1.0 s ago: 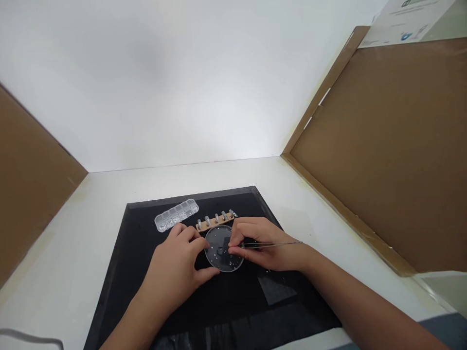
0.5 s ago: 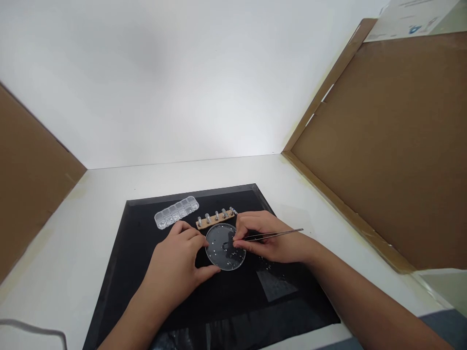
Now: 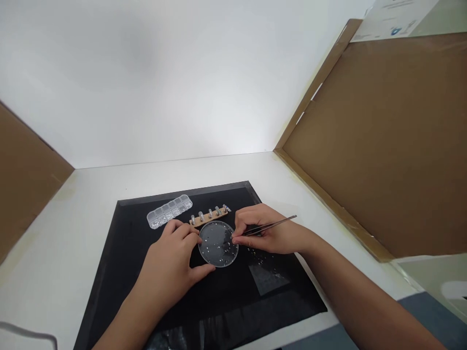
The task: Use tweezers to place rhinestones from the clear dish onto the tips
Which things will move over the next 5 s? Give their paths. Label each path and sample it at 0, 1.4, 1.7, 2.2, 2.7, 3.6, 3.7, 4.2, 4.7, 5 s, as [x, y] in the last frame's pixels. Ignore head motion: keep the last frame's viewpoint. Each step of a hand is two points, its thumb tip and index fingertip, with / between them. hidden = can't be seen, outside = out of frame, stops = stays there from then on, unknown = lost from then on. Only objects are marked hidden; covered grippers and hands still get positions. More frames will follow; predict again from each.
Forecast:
curved metal tweezers: [261, 228] [270, 219] [271, 220] [272, 224] [272, 223] [267, 228] [266, 229] [273, 218] [263, 212] [261, 210]
left hand: [208, 263]/[202, 243] [206, 266]/[194, 259] [204, 267]/[202, 251] [204, 263]/[205, 252] [206, 262]/[205, 256] [209, 266]/[206, 260] [209, 266]/[206, 260] [210, 267]/[207, 262] [213, 246]/[214, 237] [209, 240]/[210, 238]
right hand: [234, 242]/[239, 241] [242, 229]/[248, 230] [243, 231]/[249, 231] [245, 236]/[251, 237] [245, 236]/[250, 236] [241, 238]/[249, 239] [240, 239]/[248, 240] [243, 230]/[251, 231] [236, 224]/[246, 224] [235, 215]/[245, 220]

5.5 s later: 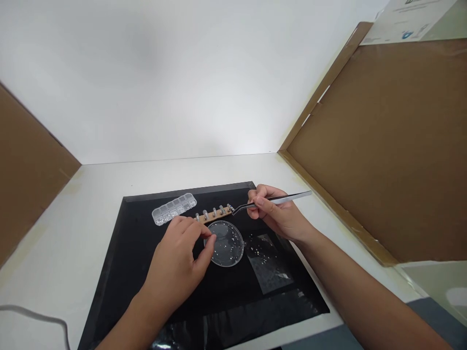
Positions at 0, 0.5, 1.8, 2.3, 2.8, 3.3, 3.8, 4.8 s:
curved metal tweezers: [271, 201] [268, 207] [261, 226] [262, 226] [260, 228] [261, 229] [273, 218] [265, 205]
left hand: [210, 235]/[209, 240] [216, 237]/[219, 230] [215, 261]/[212, 243] [209, 258]/[209, 246] stops
right hand: [254, 198]/[261, 207] [251, 206]/[258, 213] [233, 239]/[235, 233] [235, 239]/[240, 236] [233, 243]/[238, 241] [234, 242]/[239, 240] [241, 228]/[248, 227] [237, 204]/[243, 205]

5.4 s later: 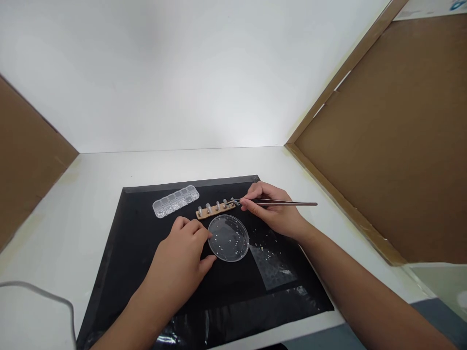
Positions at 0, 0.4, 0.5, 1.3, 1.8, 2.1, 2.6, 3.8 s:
curved metal tweezers: [272, 202] [273, 204] [274, 204] [276, 213] [280, 214] [287, 207] [279, 218] [263, 224]
right hand: [241, 201]/[247, 202] [241, 203]/[247, 203] [241, 204]/[247, 203] [239, 211]/[244, 208] [242, 212]/[248, 208] [252, 206]/[257, 205] [246, 221]/[252, 222] [233, 224]/[238, 225]

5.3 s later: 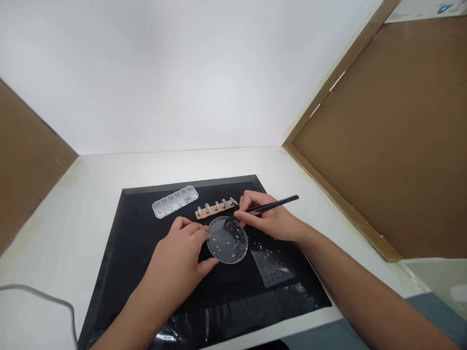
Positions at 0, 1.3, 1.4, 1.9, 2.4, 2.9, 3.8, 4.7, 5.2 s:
curved metal tweezers: [263, 208] [263, 201] [264, 201] [267, 208] [269, 219] [262, 225] [260, 223] [273, 208] [263, 209]
left hand: [212, 258]/[211, 240] [219, 241]/[227, 225] [220, 241]/[229, 225] [216, 239]/[215, 247] [212, 255]/[211, 243] stops
right hand: [235, 214]/[244, 215] [239, 198]/[253, 210] [238, 200]/[253, 210] [238, 210]/[247, 214] [238, 224]/[242, 224] [233, 229]/[235, 229] [231, 228]/[235, 228] [242, 205]/[247, 207] [233, 203]/[238, 208]

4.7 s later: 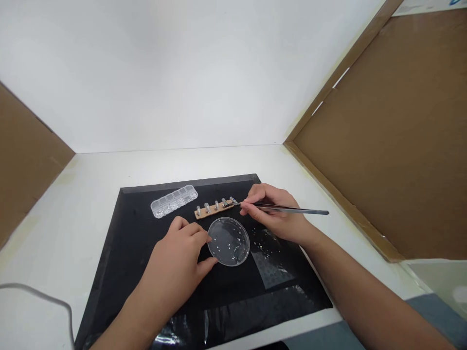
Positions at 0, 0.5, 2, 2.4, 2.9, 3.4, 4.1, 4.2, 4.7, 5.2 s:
curved metal tweezers: [274, 208] [264, 209] [262, 209] [262, 209] [262, 214] [261, 221] [280, 215] [288, 212] [279, 221] [271, 224]
right hand: [243, 205]/[247, 206] [233, 203]/[238, 208] [232, 205]/[236, 207] [232, 205]/[237, 207] [232, 210]/[235, 209] [231, 214]/[234, 212] [245, 208]/[250, 207] [251, 202]/[256, 201] [245, 222]/[250, 222] [239, 228]/[246, 229]

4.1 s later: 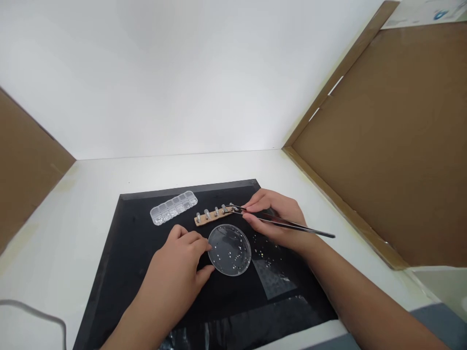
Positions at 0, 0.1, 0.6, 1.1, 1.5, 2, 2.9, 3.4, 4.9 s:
curved metal tweezers: [279, 222] [287, 218] [278, 228] [270, 231] [269, 231] [268, 229] [261, 232] [260, 232] [267, 213]
right hand: [244, 214]/[249, 214] [250, 209]/[255, 208] [244, 229]/[249, 229] [239, 235]/[246, 236] [238, 234]/[245, 236] [238, 236]/[241, 234] [231, 243]/[234, 241] [231, 246]/[233, 241] [241, 217]/[247, 219]

